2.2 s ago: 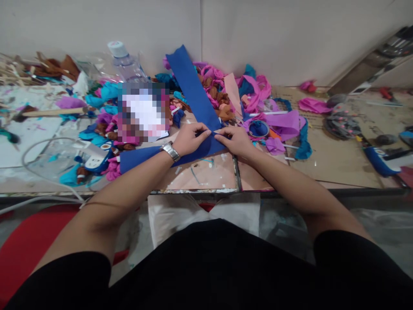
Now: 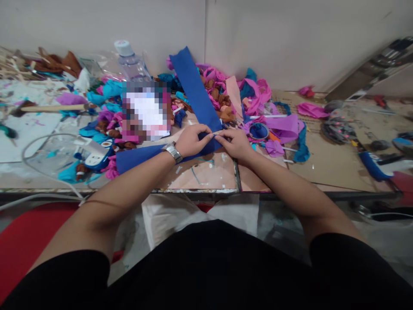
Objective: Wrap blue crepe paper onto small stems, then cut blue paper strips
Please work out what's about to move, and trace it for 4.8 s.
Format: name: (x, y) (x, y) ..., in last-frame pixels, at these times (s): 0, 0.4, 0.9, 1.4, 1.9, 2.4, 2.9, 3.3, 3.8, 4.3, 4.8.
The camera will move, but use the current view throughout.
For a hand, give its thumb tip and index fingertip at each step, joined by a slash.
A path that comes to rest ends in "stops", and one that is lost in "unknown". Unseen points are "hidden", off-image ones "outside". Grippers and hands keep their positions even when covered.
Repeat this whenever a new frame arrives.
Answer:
right hand: (215, 137)/(214, 140) (216, 140)/(214, 130) (217, 140)/(213, 132) (217, 140)/(213, 132) (217, 139)/(213, 134) stops

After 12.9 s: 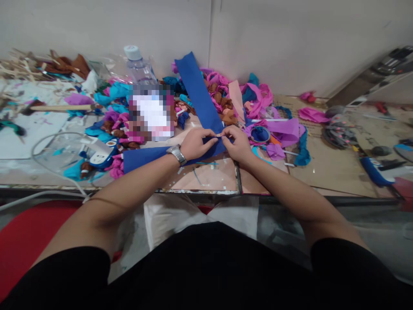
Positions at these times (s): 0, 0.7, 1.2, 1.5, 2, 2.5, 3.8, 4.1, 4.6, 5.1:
left hand: (218, 139)/(217, 140) (215, 134)/(214, 137) (216, 134)/(216, 137) (215, 132)/(214, 136) (216, 135)/(216, 137) (216, 137)/(214, 142) (209, 139)/(215, 136) (208, 140)/(214, 135) (214, 138)/(215, 135) (216, 136)/(214, 140)

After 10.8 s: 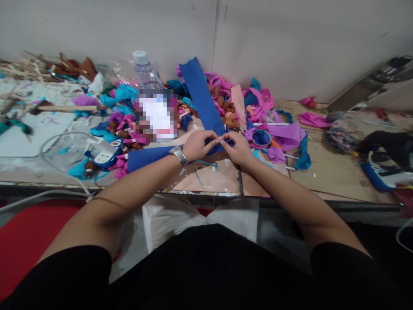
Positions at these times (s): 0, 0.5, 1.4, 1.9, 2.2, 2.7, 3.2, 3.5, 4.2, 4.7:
left hand: (221, 141)/(219, 142) (222, 143)/(219, 144) (220, 141)/(218, 142) (220, 142)/(218, 143) (220, 141)/(218, 142) (218, 137)/(217, 139) (217, 139)/(216, 141) (217, 140)/(217, 142) (218, 144)/(216, 148) (210, 143)/(217, 142)

